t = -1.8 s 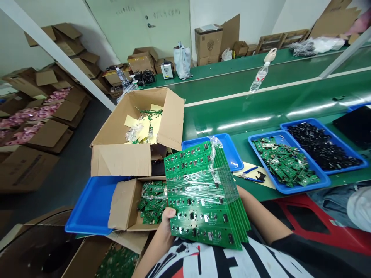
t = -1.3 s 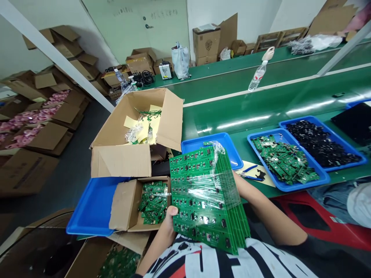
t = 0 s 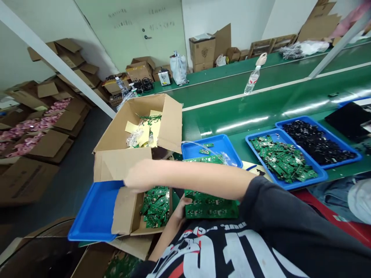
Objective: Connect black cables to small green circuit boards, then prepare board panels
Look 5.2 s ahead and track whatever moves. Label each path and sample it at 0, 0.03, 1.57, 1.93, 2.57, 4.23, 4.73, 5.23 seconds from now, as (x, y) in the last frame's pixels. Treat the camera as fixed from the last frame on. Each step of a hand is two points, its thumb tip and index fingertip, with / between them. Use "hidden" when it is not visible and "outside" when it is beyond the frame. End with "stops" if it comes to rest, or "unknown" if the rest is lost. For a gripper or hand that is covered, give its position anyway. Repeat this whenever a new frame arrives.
stack of green circuit board panels: (210, 197) (211, 198) (194, 196) (182, 190) (178, 191) hidden (209, 199) (209, 200)
clear plastic wrap: (217, 156) (219, 157) (202, 186) (197, 180) (230, 153) (198, 183) (205, 190) (209, 195)
left hand: (190, 203)/(193, 190) (191, 203)/(194, 189) (176, 213)/(179, 198) (168, 209)/(173, 198) (165, 212)/(170, 202) unknown
right hand: (125, 195)/(121, 194) (132, 192)/(129, 193) (217, 181)/(218, 176) (233, 177)/(242, 184) (326, 111)/(282, 113) (187, 173)/(190, 174) (171, 160)/(174, 160) (176, 163)/(177, 164)

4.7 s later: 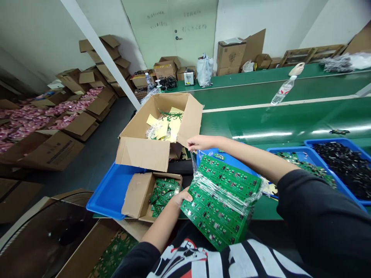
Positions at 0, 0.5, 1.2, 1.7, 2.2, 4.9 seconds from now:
stack of green circuit board panels: (221, 202) (221, 203) (229, 197) (220, 191) (211, 186) (223, 196)
clear plastic wrap: (219, 192) (222, 198) (233, 199) (222, 187) (213, 177) (227, 184)
left hand: (191, 200)/(199, 181) (191, 186)/(198, 183) (197, 196)/(206, 180) (193, 193)/(204, 186) (192, 197)/(199, 182) (201, 204)/(209, 194)
right hand: (189, 156)/(192, 156) (194, 160)/(194, 161) (176, 166)/(179, 171) unknown

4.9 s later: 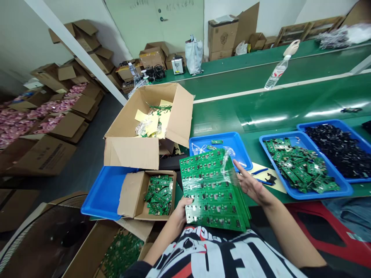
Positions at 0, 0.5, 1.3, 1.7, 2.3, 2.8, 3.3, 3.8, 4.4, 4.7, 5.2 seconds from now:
stack of green circuit board panels: (213, 191) (209, 195) (196, 185) (200, 189) (204, 191) (196, 202) (203, 203) (214, 160) (209, 157) (207, 154) (207, 154)
clear plastic wrap: (217, 179) (223, 174) (231, 166) (244, 166) (222, 169) (211, 174) (214, 174) (218, 154) (241, 129) (224, 124) (217, 198)
left hand: (192, 202)/(200, 189) (185, 202)/(199, 195) (183, 196)/(188, 187) (188, 198)/(187, 185) (193, 201)/(192, 188) (188, 215)/(185, 202) (193, 218)/(190, 203) (201, 164)/(204, 163) (201, 158)/(197, 148) (191, 145)/(195, 152) (179, 191)/(176, 197)

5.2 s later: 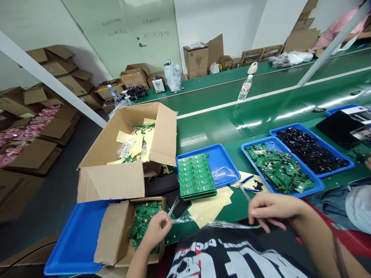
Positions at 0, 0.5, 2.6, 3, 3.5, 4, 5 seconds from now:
clear plastic wrap: (212, 222) (208, 199) (234, 226) (179, 199) (153, 165) (136, 141) (131, 150)
left hand: (171, 220)/(168, 229) (180, 219)/(182, 216) unknown
right hand: (249, 213)/(255, 224) (216, 181)/(215, 175) (247, 240)/(249, 248) (158, 197)/(162, 201) (202, 178)/(198, 176) (203, 181)/(206, 174) (190, 208)/(187, 194)

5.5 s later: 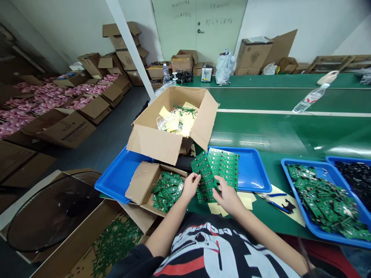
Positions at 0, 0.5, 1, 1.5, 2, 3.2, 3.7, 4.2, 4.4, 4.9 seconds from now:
single green circuit board panel: (205, 176) (218, 174) (218, 172) (220, 173) (211, 169) (214, 199) (298, 236) (284, 234) (280, 234) (269, 230)
blue-handled cutting pliers: (275, 200) (275, 200) (275, 200) (275, 200) (275, 200) (278, 195) (284, 195) (281, 193) (282, 192) (286, 187)
left hand: (201, 175)/(200, 181) (196, 173)/(197, 172) (208, 169)/(208, 167) (209, 170)/(207, 168) (203, 167)/(199, 164) (211, 199)/(204, 196) (277, 221)/(279, 225) (280, 227)/(283, 222) (287, 228)/(282, 219) (275, 226)/(279, 207)
right hand: (215, 190)/(212, 178) (233, 186)/(234, 174) (238, 183)/(234, 176) (257, 187)/(252, 180) (276, 202)/(269, 189) (275, 195)/(278, 186) (276, 193)/(284, 192) (276, 191)/(284, 192) (276, 191)/(285, 191) (280, 186)/(288, 185)

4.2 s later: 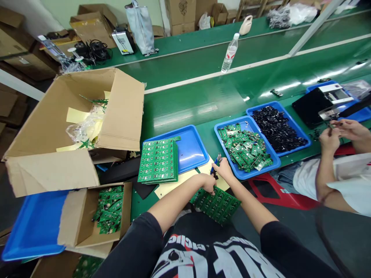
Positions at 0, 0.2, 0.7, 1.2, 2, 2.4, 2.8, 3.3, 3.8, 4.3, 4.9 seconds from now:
single green circuit board panel: (217, 203) (216, 203) (210, 203) (210, 192) (209, 197) (210, 199) (209, 198) (210, 198) (213, 200) (159, 230) outside
blue-handled cutting pliers: (216, 165) (216, 164) (216, 160) (242, 163) (221, 181) (221, 180) (219, 184) (218, 180) (225, 171) (211, 204) outside
left hand: (212, 200)/(217, 191) (219, 196)/(218, 188) (211, 199)/(217, 177) (208, 192)/(208, 186) (210, 199)/(210, 194) (209, 202)/(209, 196) (208, 201)/(209, 198) (206, 202)/(206, 199) (209, 202)/(209, 200) (149, 246)/(156, 235) outside
right hand: (213, 164)/(219, 162) (213, 163)/(219, 161) (213, 161)/(218, 157) (237, 152)/(235, 154) (219, 182)/(210, 177) (217, 179)/(209, 173) (216, 182)/(208, 180) (213, 176)/(206, 175) (222, 158)/(214, 156) (212, 181)/(203, 182) outside

